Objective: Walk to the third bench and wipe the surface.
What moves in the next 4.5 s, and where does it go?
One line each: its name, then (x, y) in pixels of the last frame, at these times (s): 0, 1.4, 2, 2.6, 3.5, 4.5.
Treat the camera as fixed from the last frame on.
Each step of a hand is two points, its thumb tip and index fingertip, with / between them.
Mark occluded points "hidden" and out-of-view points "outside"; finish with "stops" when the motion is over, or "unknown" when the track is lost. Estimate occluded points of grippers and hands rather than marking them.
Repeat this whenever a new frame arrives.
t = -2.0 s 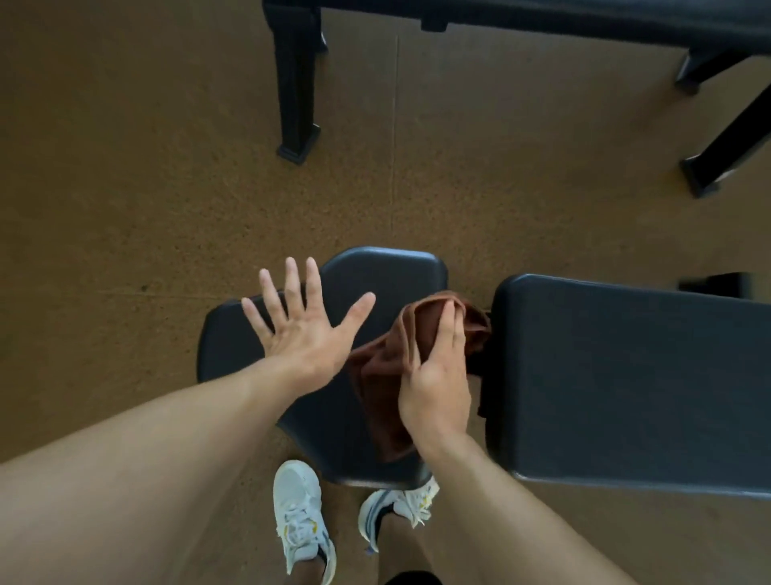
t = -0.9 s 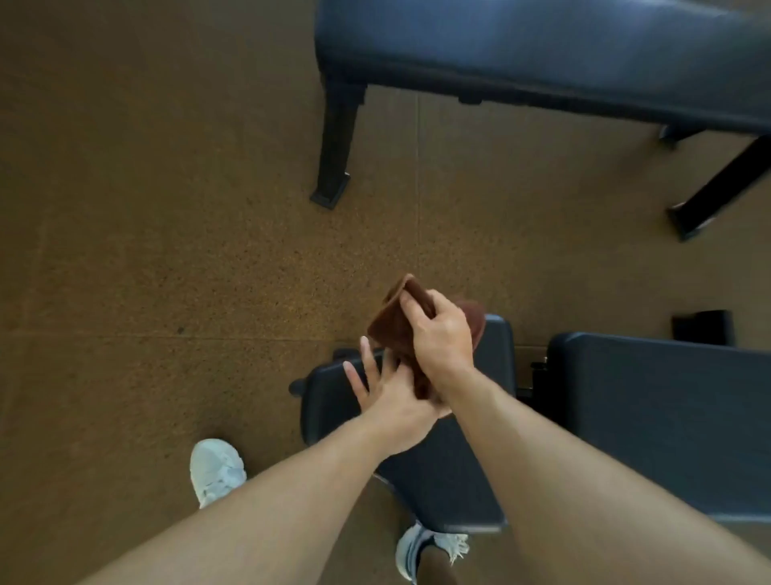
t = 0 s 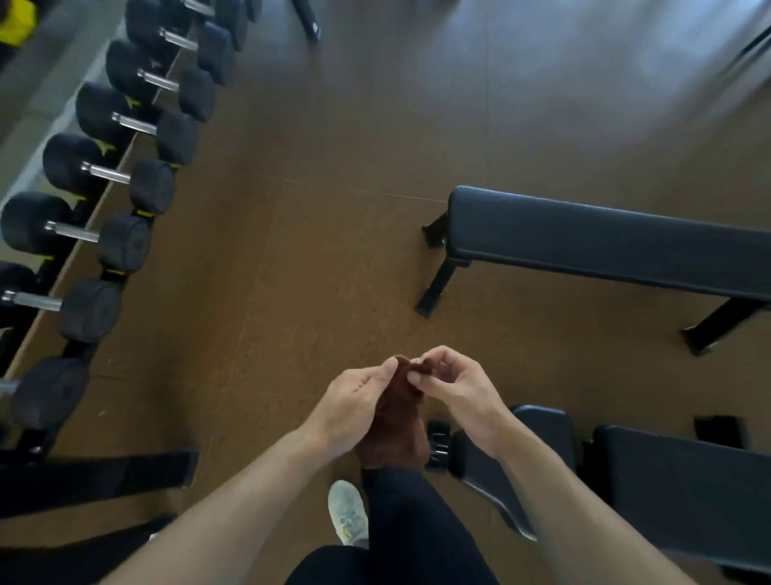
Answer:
brown towel: (395, 420) (542, 136) (561, 126) (562, 142) (496, 226) (473, 197)
left hand: (394, 360)/(418, 383) (538, 146)/(534, 121) (519, 128)/(549, 123) (523, 145)/(540, 144) (467, 203)/(462, 197) (453, 202)/(448, 192)
right hand: (413, 375)/(414, 372) (562, 121)/(563, 125) (588, 104)/(581, 116) (581, 130)/(579, 139) (477, 222)/(490, 213) (457, 191)/(462, 180)

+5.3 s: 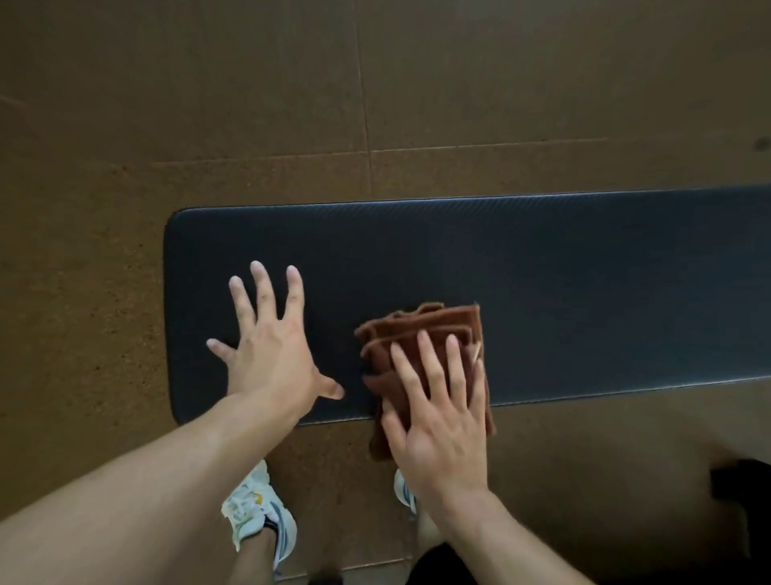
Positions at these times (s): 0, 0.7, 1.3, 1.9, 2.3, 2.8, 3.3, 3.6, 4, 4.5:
brown towel: (428, 374) (479, 365) (395, 321) (549, 335) (562, 222) (639, 217) (739, 301) (747, 235) outside outside
left hand: (349, 384)/(287, 259) (350, 384)/(289, 258) (341, 378)/(282, 270) (424, 373)/(378, 302) (526, 399)/(488, 325) (597, 347)/(593, 263) (682, 352)/(663, 231) (675, 350)/(666, 229) (672, 348)/(664, 228) (658, 340)/(668, 225)
right hand: (389, 401)/(401, 347) (450, 398)/(454, 341) (350, 343)/(359, 284) (518, 348)/(519, 298) (528, 210)/(528, 168) (610, 218)/(614, 175) (713, 306)/(712, 258) (725, 250)/(724, 203) (755, 206)/(760, 167) (764, 316)/(754, 266)

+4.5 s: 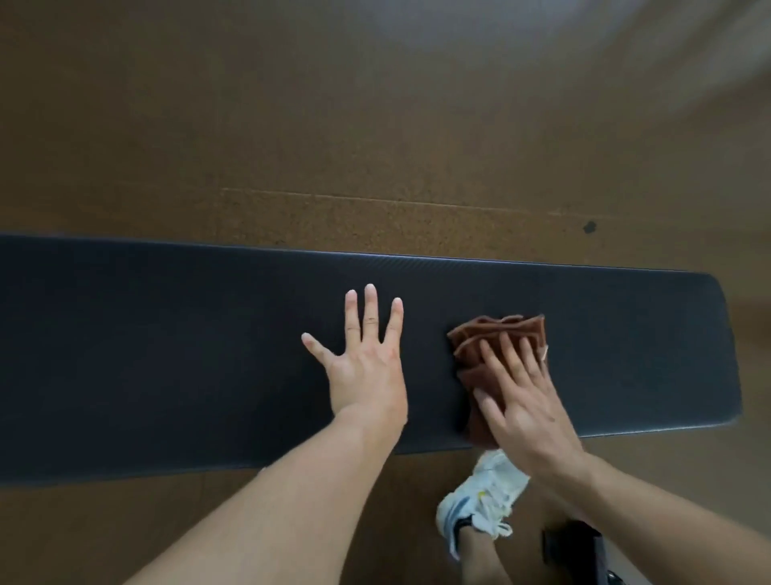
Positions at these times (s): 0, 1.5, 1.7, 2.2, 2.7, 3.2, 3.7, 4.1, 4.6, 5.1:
brown towel: (500, 372) (589, 349) (617, 302) (670, 297) (715, 386) (730, 381) outside (747, 342) (701, 367) (698, 390)
left hand: (397, 404)/(394, 290) (542, 378)/(533, 309) (581, 373)/(586, 292) (625, 390)/(643, 289) (633, 391)/(661, 300) (640, 393)/(667, 304) (637, 391)/(665, 303) (635, 392)/(661, 303) stops
right hand: (482, 385)/(486, 335) (572, 358)/(570, 318) (601, 303)/(604, 267) (655, 294)/(661, 264) (694, 387)/(697, 355) (748, 367)/(735, 362) outside (765, 341)/(768, 334) (692, 371)/(712, 346) (678, 406)/(692, 385)

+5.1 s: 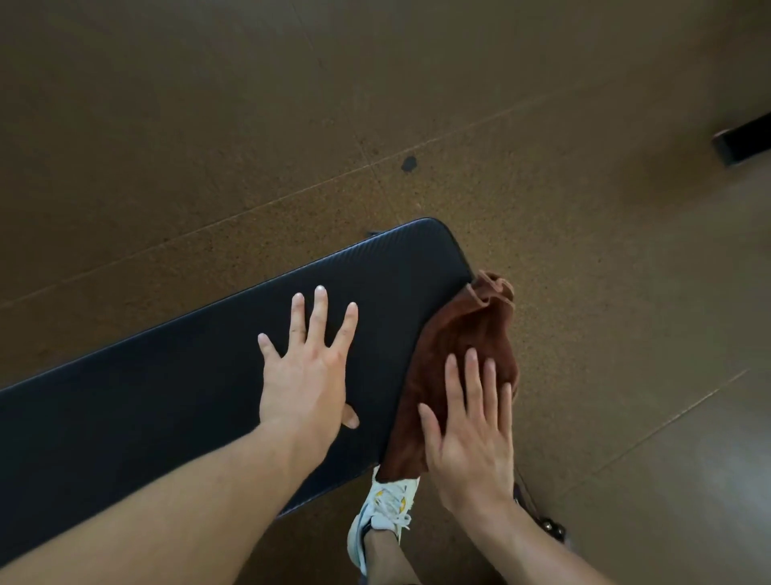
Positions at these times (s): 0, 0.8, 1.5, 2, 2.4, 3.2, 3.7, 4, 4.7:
brown towel: (455, 368) (199, 407) (392, 301) (443, 356) (120, 449) (156, 405) (293, 466) (2, 564) outside
left hand: (357, 413)/(347, 295) (90, 498)/(53, 432) (317, 422)/(252, 314) (302, 443)/(259, 322) outside (34, 499)/(35, 414) (78, 503)/(79, 420) outside outside
right hand: (426, 404)/(455, 361) (131, 448)/(157, 380) (363, 298)/(366, 254) (422, 347)/(460, 312) (62, 464)/(112, 402) (124, 414)/(130, 356) (253, 476)/(301, 439) outside/(16, 521) outside

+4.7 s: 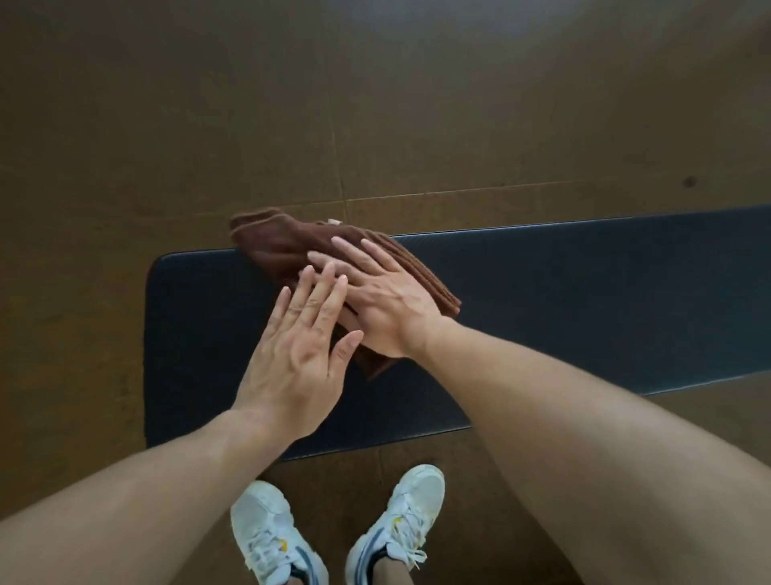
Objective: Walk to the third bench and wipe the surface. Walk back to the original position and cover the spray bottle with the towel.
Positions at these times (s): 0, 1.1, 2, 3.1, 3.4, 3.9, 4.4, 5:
brown towel: (347, 283) (453, 326) (277, 345) (558, 309) (292, 308) (194, 496) hidden hidden
left hand: (355, 327)/(342, 271) (255, 396)/(244, 331) (236, 367)/(223, 305) (353, 338)/(302, 283) (174, 362)/(159, 318) outside/(87, 543) unknown
right hand: (332, 304)/(314, 266) (404, 322)/(435, 291) (263, 392)/(261, 344) (528, 299)/(566, 286) (234, 341)/(253, 290) outside/(151, 568) unknown

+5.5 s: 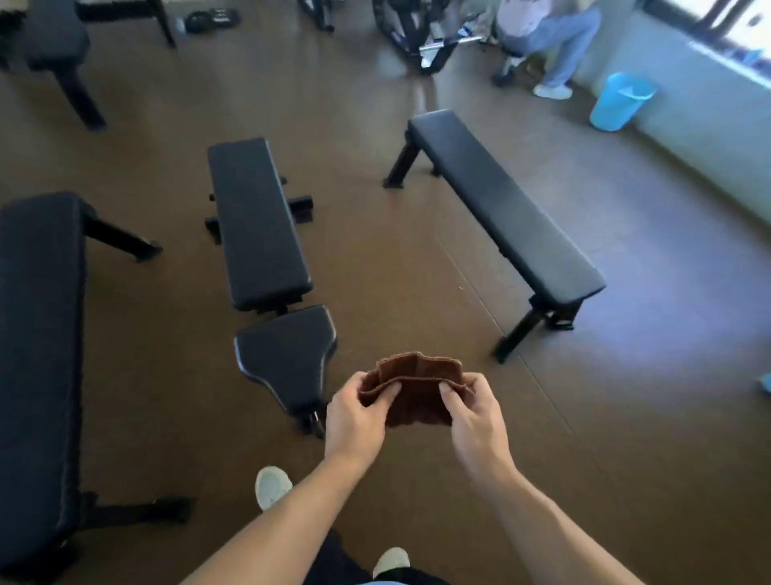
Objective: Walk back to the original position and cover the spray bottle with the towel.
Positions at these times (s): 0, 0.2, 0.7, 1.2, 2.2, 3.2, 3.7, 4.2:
brown towel: (416, 390) (499, 394) (649, 326) outside outside outside outside outside
left hand: (396, 382)/(391, 383) (486, 356)/(476, 370) (636, 302)/(651, 326) outside outside outside outside outside
right hand: (445, 385)/(444, 385) (528, 380)/(529, 385) (630, 315)/(642, 331) outside outside outside outside outside

